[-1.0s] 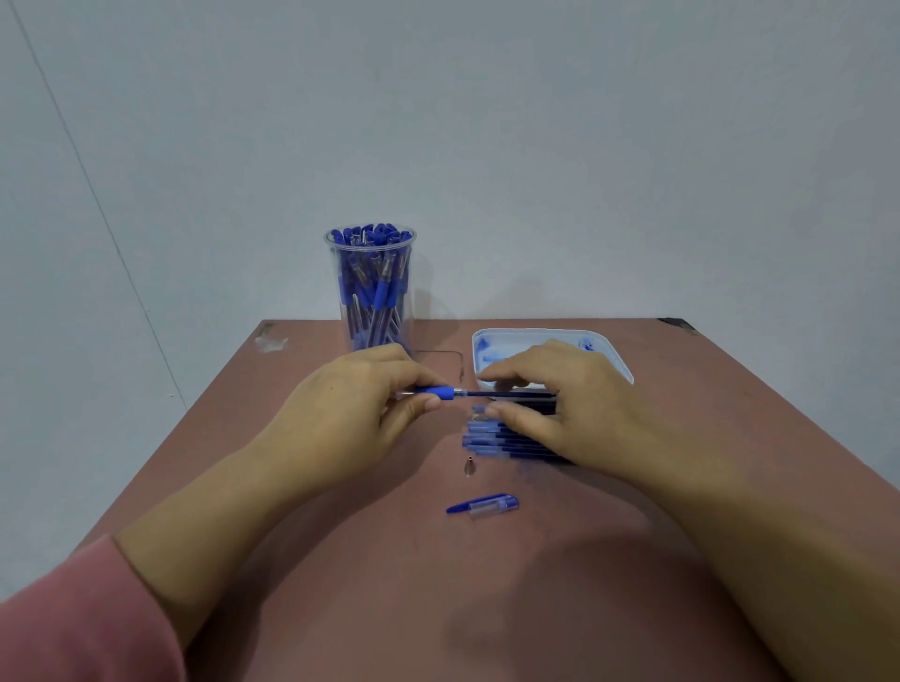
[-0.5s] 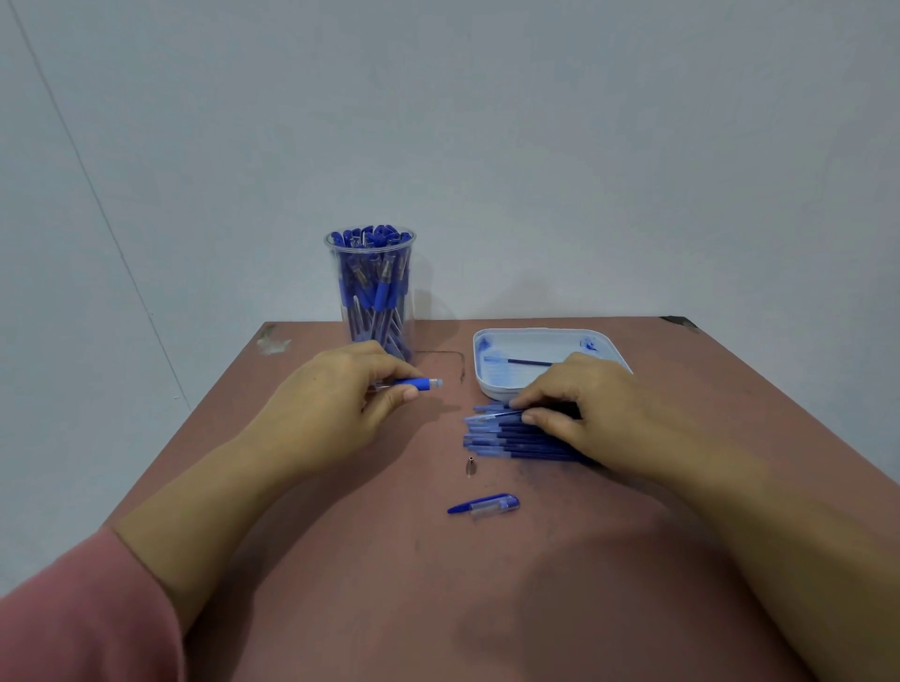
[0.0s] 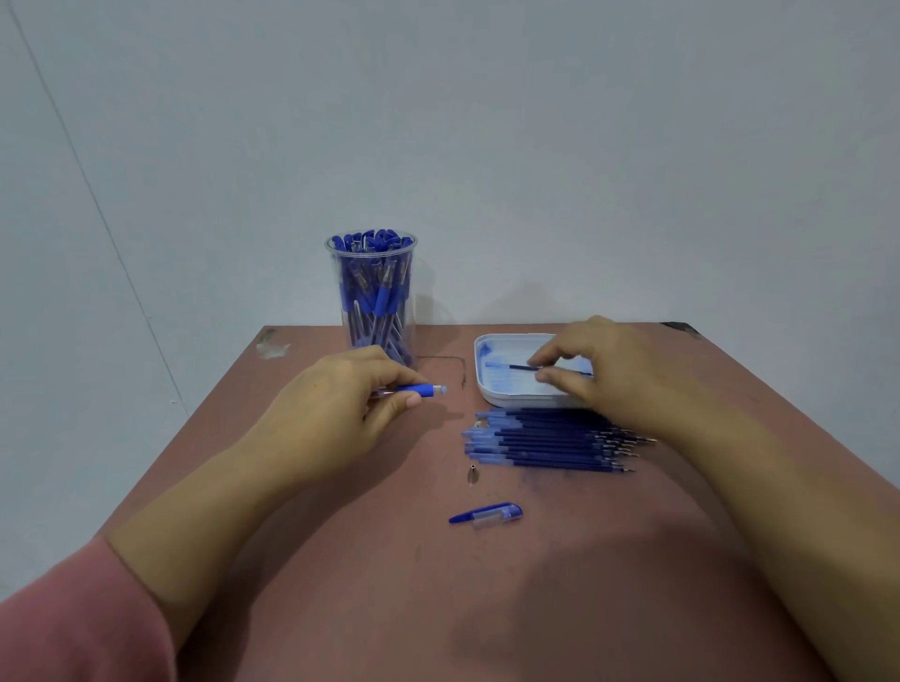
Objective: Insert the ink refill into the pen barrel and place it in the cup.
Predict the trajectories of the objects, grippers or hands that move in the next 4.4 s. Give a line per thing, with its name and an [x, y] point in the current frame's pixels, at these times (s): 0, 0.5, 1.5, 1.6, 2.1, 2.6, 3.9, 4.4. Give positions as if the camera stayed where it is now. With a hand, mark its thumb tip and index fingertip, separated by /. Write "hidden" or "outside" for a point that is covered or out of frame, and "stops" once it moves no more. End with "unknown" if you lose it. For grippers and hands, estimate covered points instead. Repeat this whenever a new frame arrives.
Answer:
clear pen barrel with blue grip: [401, 391] [401, 392] [402, 386] [403, 384] [402, 392] [419, 400] [403, 385] [425, 402]
blue ink refill: [543, 370] [540, 369] [513, 391] [515, 393] [506, 401] [497, 403] [396, 386] hidden
small metal pen tip cone: [472, 474] [472, 474] [472, 474] [472, 474] [472, 474] [472, 474] [495, 390] [480, 402]
left hand: [417, 391]/[430, 380] [415, 392]/[426, 380] [421, 386]/[431, 375] [419, 387]/[430, 375] [421, 397]/[432, 385] [440, 395]/[449, 390] [420, 385]/[431, 374] [447, 397]/[455, 392]
right hand: [535, 368]/[525, 361] [542, 365]/[542, 370] [525, 402]/[508, 386] [525, 403]/[508, 387] [524, 408]/[502, 400] [500, 412]/[501, 414] [494, 400]/[487, 391] [468, 408]/[467, 404]

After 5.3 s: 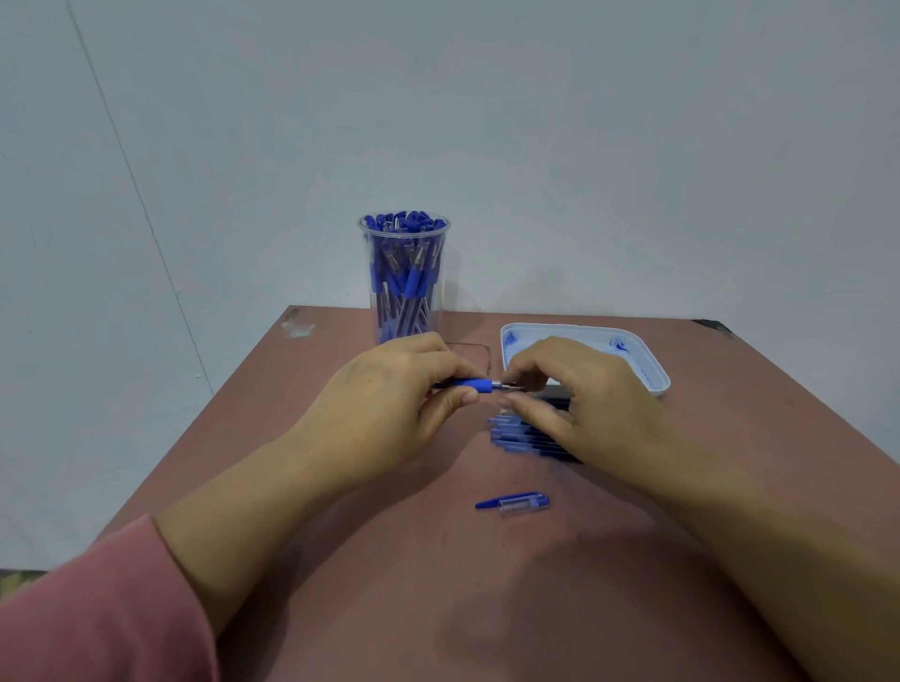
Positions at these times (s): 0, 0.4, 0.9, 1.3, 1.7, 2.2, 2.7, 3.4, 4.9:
clear pen barrel with blue grip: [456, 384] [454, 383] [457, 381] [457, 376] [447, 369] [443, 379] [451, 384] [463, 392] [466, 168]
blue ink refill: hidden hidden hidden [442, 378] [431, 372] [427, 380] [435, 385] [447, 395] [458, 173]
small metal pen tip cone: [510, 387] [505, 384] [508, 378] [512, 375] [506, 361] [502, 375] [514, 383] [522, 388] [518, 131]
clear and blue pen cap: [515, 502] [515, 502] [515, 502] [515, 502] [515, 502] [565, 376] [533, 386] [524, 386] [517, 131]
left hand: [481, 383]/[485, 377] [479, 386]/[485, 375] [480, 377]/[486, 365] [480, 377]/[486, 366] [470, 377]/[475, 349] [464, 381]/[475, 366] [474, 386]/[482, 370] [486, 395]/[492, 378] [432, 475]/[410, 395]
right hand: [500, 395]/[499, 375] [503, 382]/[508, 381] [509, 378]/[511, 379] [501, 379]/[502, 377] [513, 507]/[515, 477] [549, 384]/[556, 380] [504, 395]/[507, 383] [506, 392]/[507, 380] [511, 134]/[541, 114]

